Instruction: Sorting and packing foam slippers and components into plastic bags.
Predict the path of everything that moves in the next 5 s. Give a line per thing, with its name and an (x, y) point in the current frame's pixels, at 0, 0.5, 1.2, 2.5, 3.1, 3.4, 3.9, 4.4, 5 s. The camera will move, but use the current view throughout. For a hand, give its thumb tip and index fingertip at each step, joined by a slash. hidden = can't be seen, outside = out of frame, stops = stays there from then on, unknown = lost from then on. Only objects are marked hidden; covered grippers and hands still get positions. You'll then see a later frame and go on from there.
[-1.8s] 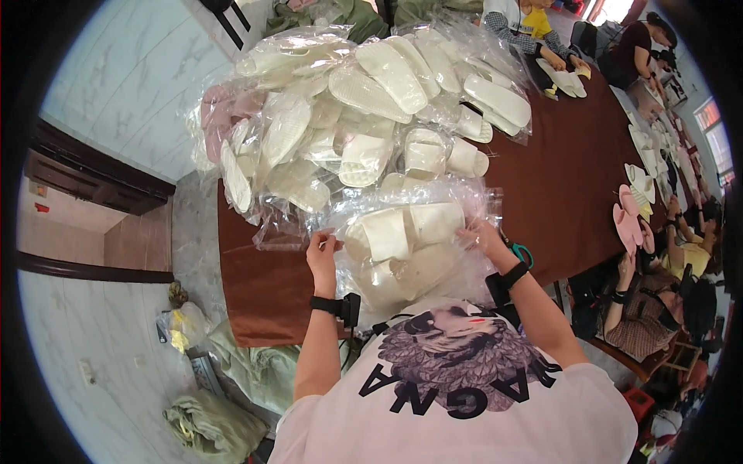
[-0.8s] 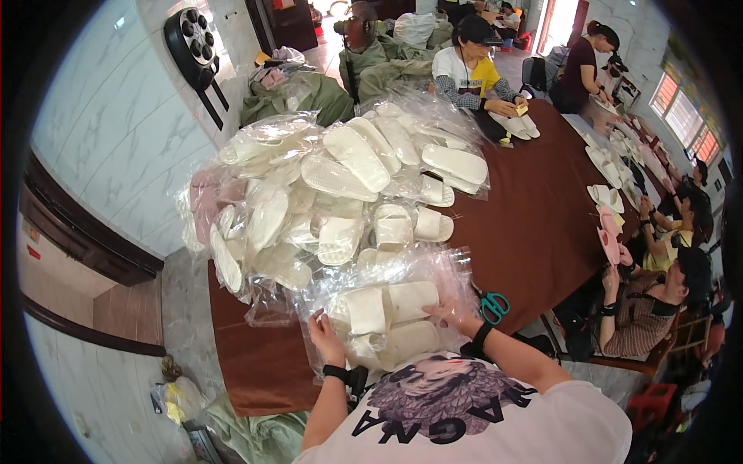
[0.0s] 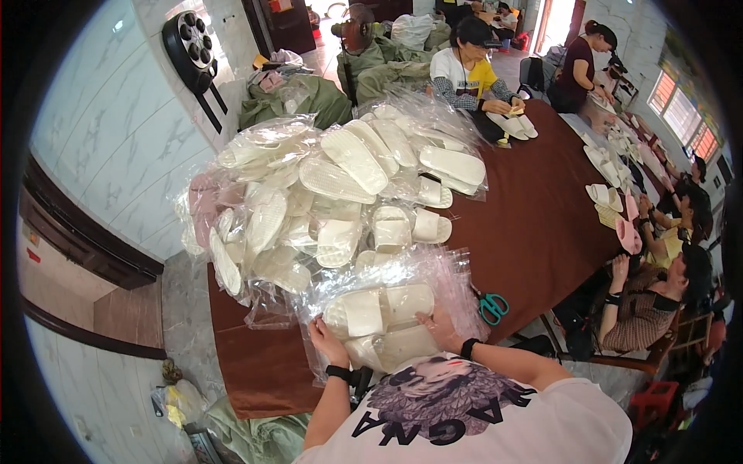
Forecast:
pair of white foam slippers: (384, 325) (399, 314) (400, 315) (553, 207) (587, 224) stops
pair of white foam slippers: (450, 169) (450, 169) (450, 169) (450, 169) (456, 169) (460, 172) (530, 216) (453, 306) (385, 326)
clear plastic bag: (453, 172) (453, 172) (453, 172) (453, 172) (456, 168) (458, 171) (525, 216) (455, 298) (400, 319)
left hand: (320, 321)/(322, 317) (313, 323)/(311, 318) (355, 341)/(345, 321) (373, 353)/(357, 329) (375, 358)/(357, 336) (372, 357)/(353, 334) (364, 344)/(359, 330) (406, 322)/(404, 289) (347, 340)/(328, 327)
right hand: (419, 316)/(426, 301) (436, 306)/(440, 294) (443, 303)/(445, 297) (565, 248)/(555, 246) (485, 182)/(487, 186) (489, 193)/(488, 194) (564, 232)/(565, 227) (420, 368)/(414, 360) (468, 291)/(466, 286)

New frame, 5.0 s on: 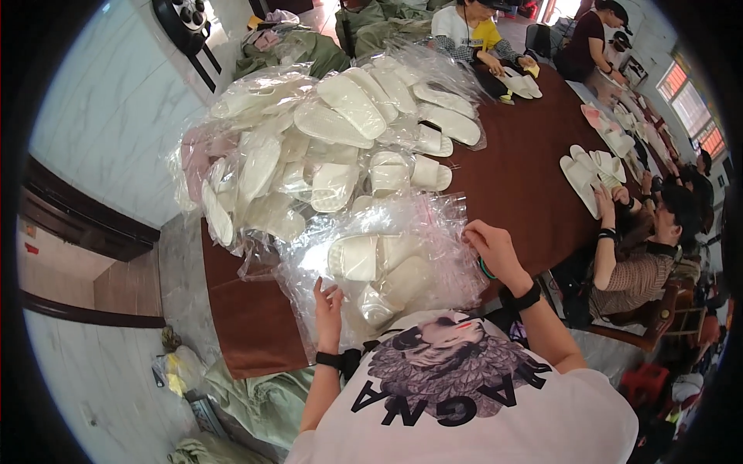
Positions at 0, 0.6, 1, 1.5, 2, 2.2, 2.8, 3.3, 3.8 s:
left hand: (341, 291)/(323, 278) (341, 289)/(333, 281) (333, 290)/(333, 281) (337, 258)/(331, 260) (326, 269)/(330, 270) (326, 273)/(330, 274) (330, 274)/(335, 275) stops
right hand: (468, 239)/(466, 234) (446, 231)/(435, 239) (453, 248)/(449, 244) (470, 241)/(463, 241) (477, 249)/(468, 255) (478, 244)/(468, 249) (430, 266)/(432, 250) (434, 259)/(426, 248) (425, 278)/(421, 268)

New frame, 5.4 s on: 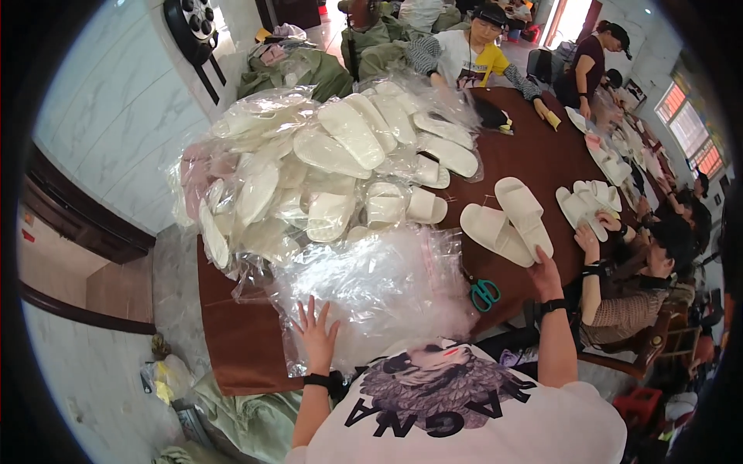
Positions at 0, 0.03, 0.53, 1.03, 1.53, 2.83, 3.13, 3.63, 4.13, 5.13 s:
pair of white foam slippers: (509, 225) (512, 225) (530, 116) stops
pair of white foam slippers: (327, 153) (327, 153) (327, 153) (323, 151) (368, 147) (362, 298) (373, 308) (376, 308) (380, 310) (393, 299)
clear plastic bag: (327, 153) (327, 153) (327, 153) (324, 154) (374, 156) (379, 293) (387, 296) stops
left hand: (341, 326)/(329, 303) (341, 325)/(329, 303) (365, 328)/(351, 304) (367, 328)/(353, 304) (368, 324)/(353, 299) (332, 306)/(324, 297) (336, 307)/(335, 295) (338, 310)/(338, 301) (334, 309)/(339, 302) (318, 299)/(330, 296)
right hand: (539, 248)/(533, 243) (541, 245)/(536, 240) (479, 197)/(473, 199) (342, 180)/(336, 154) (404, 133)/(398, 130) (447, 278)/(447, 276) (472, 243)/(465, 241) (432, 303)/(424, 288) (436, 297)/(433, 291) (443, 293)/(440, 281)

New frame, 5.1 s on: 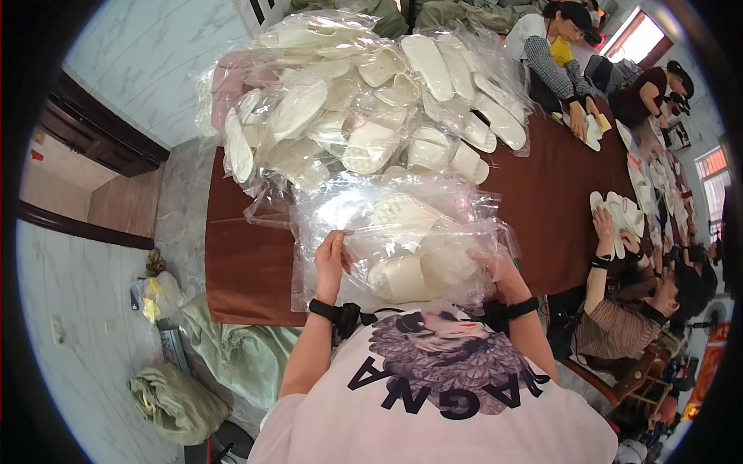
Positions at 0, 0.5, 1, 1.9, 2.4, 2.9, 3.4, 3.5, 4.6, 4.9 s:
pair of white foam slippers: (420, 249) (432, 250) (519, 218) (549, 225) (547, 209) stops
clear plastic bag: (412, 249) (414, 250) (373, 238) (389, 240) stops
teal-handled scissors: (506, 270) (506, 270) (506, 270) (506, 270) (514, 272) (553, 271) (525, 217) (526, 220) (440, 256) (430, 259)
thin plastic tie: hidden hidden hidden (500, 197) (486, 194) (479, 193) (501, 194) (504, 180) (237, 253) (145, 285)
left hand: (338, 233)/(351, 232) (352, 201)/(358, 198) (298, 233)/(290, 229) (501, 196)/(498, 199) (488, 201)/(487, 203) (482, 203)/(481, 206) (500, 204)/(499, 205) (503, 195)/(503, 196) (238, 259)/(239, 254) (159, 276)/(159, 272)
right hand: (470, 256)/(468, 244) (481, 249)/(476, 240) (549, 248)/(546, 238) (569, 256)/(556, 253) (501, 281)/(504, 269) (526, 285)/(534, 266) (505, 223)/(512, 218) (506, 226)/(513, 222) (458, 259)/(448, 233) (448, 264)/(442, 240)

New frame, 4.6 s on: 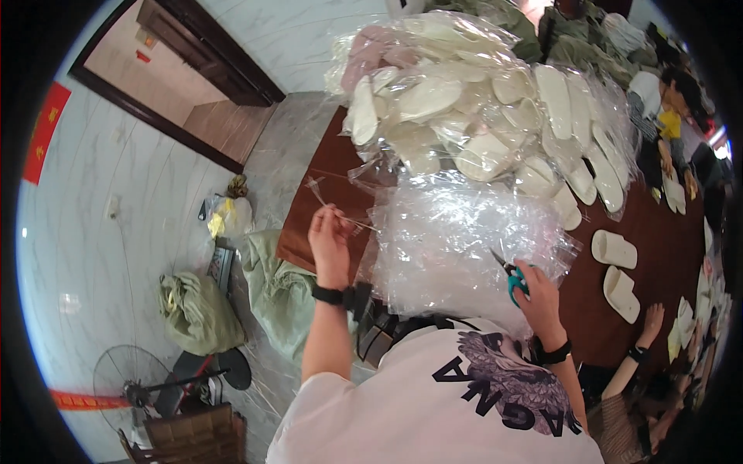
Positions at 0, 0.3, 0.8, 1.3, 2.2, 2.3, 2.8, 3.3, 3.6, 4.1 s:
white foam slipper: (580, 182) (580, 182) (580, 182) (580, 182) (591, 195) (613, 206) (577, 203) (486, 250) (491, 251) (490, 232)
white foam slipper: (565, 209) (565, 209) (565, 209) (565, 209) (566, 212) (580, 203) (565, 272) (466, 280) stops
teal-handled scissors: (511, 276) (501, 277) (508, 270) (586, 296) (590, 307) (590, 307) (590, 307) (590, 307) (588, 302) (583, 303)
thin plastic tie: (329, 205) (225, 201) hidden hidden hidden hidden hidden hidden hidden hidden
left hand: (327, 211)/(330, 207) (242, 199)/(244, 196) (430, 263)/(433, 235) (435, 259)/(436, 230) (434, 269)/(437, 241) (438, 268)/(441, 237) (444, 259)/(450, 234) (418, 242)/(426, 225) (452, 249)/(475, 234) (461, 247)/(463, 239)
right hand: (524, 288)/(525, 260) (512, 290)/(516, 266) (508, 282)/(514, 262) (582, 299)/(592, 292) (601, 204)/(601, 208) (623, 192)/(619, 203) (524, 245)/(526, 232) (568, 307)/(576, 297) (564, 317)/(577, 302) (571, 317)/(588, 305)

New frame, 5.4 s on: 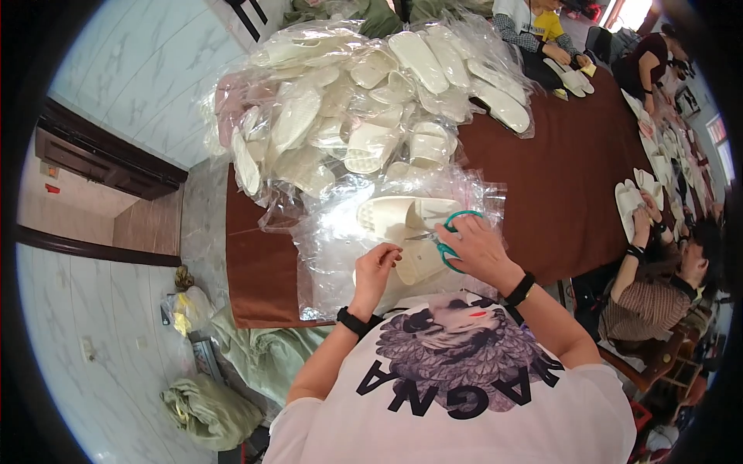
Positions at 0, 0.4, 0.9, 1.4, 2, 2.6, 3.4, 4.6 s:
white foam slipper: (406, 216) (406, 216) (406, 216) (406, 216) (411, 215) (410, 204) (400, 197) (604, 171)
white foam slipper: (416, 263) (416, 263) (416, 263) (416, 263) (402, 266) (396, 271) (427, 231) (605, 186)
teal-handled scissors: (445, 234) (440, 234) (510, 232) (510, 240) stops
thin plastic tie: (401, 245) (407, 251) (189, 253) hidden hidden hidden hidden hidden
left hand: (394, 252)/(399, 250) (398, 257)/(403, 255) (184, 259)/(186, 251) (219, 258)/(214, 252) (373, 218)/(369, 205) (375, 197)/(367, 177) (403, 197)/(406, 172) (416, 253)/(400, 220)
right hand: (455, 255)/(444, 226) (449, 248)/(441, 224) (515, 239)/(521, 227) (510, 232)/(519, 233) (412, 270)/(413, 265) (408, 285)/(402, 280) (454, 268)/(448, 263) (547, 155)/(548, 148)

